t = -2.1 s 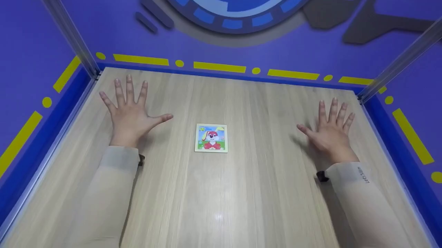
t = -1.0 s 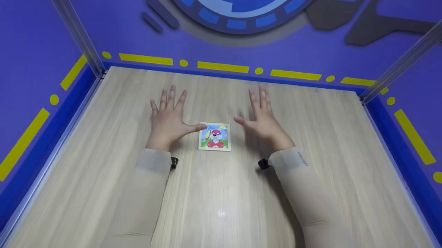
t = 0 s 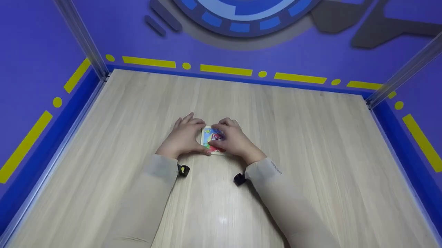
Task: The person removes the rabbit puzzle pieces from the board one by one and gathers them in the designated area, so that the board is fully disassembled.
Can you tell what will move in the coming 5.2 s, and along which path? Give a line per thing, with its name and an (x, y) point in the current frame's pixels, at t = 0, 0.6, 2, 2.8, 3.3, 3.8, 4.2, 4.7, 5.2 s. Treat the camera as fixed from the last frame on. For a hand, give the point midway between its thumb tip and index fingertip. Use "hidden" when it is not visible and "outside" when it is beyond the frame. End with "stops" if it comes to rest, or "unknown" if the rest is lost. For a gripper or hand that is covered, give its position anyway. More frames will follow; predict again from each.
blue puzzle piece with green leaves: (208, 132) (208, 132) (208, 132) (210, 130) (211, 131) (236, 118) (249, 115) (251, 117) (252, 117)
right hand: (214, 136) (213, 138) (212, 139) (213, 135) (215, 133) (241, 120) (254, 117) (256, 118) (245, 118)

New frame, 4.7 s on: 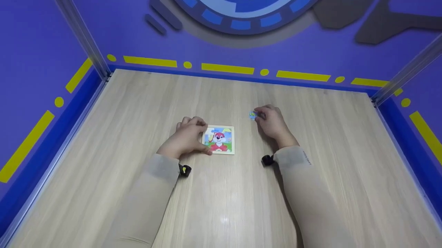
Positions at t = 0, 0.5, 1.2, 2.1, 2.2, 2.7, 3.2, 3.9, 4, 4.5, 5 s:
blue puzzle piece with red patch: (218, 132) (218, 132) (218, 132) (219, 132) (219, 132) (219, 130) (219, 131) (224, 122) (228, 118) (254, 111) (266, 113)
right hand: (258, 116) (247, 116) (223, 130) (219, 136) (218, 135) (219, 132) (220, 133) (226, 123) (230, 120) (257, 112) (269, 114)

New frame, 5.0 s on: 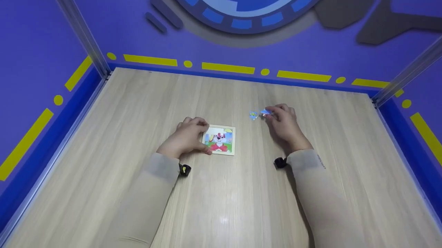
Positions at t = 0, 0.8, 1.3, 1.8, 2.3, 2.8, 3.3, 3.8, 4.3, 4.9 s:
right hand: (269, 114) (270, 116) (252, 118) (229, 134) (228, 139) (228, 140) (228, 139) (227, 139) (227, 139) (229, 136)

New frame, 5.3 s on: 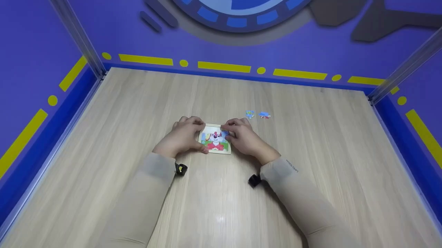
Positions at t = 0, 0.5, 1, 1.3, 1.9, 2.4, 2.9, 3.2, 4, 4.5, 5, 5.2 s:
blue puzzle piece with yellow sun: (224, 132) (225, 132) (224, 132) (224, 132) (225, 132) (224, 132) (225, 131) (230, 126) (274, 112) (279, 116) stops
right hand: (226, 134) (227, 133) (227, 134) (228, 134) (228, 134) (228, 134) (229, 133) (236, 128) (278, 116) (283, 119) (284, 116) (282, 112)

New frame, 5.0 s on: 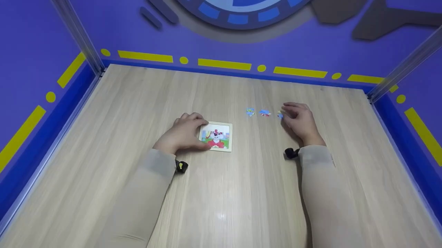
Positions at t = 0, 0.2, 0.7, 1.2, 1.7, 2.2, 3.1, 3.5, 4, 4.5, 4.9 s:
puzzle piece with rabbit ear: (206, 136) (206, 136) (206, 136) (206, 136) (206, 136) (207, 134) (207, 134) (210, 128) (222, 125) (247, 120) (250, 123)
right hand: (285, 114) (282, 110) (246, 106) (218, 121) (214, 134) (214, 137) (214, 136) (216, 132) (228, 127) (252, 123) (256, 125)

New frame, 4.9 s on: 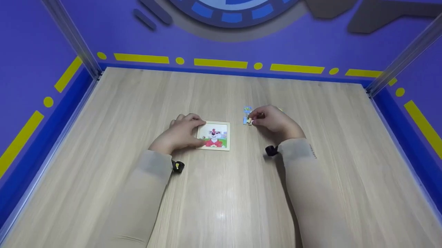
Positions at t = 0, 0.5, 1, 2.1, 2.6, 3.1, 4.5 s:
puzzle piece with rabbit face: (214, 135) (214, 135) (214, 135) (215, 135) (216, 134) (215, 133) (240, 124)
right hand: (253, 124) (249, 116) (228, 121) (217, 138) (218, 137) (217, 137) (243, 126)

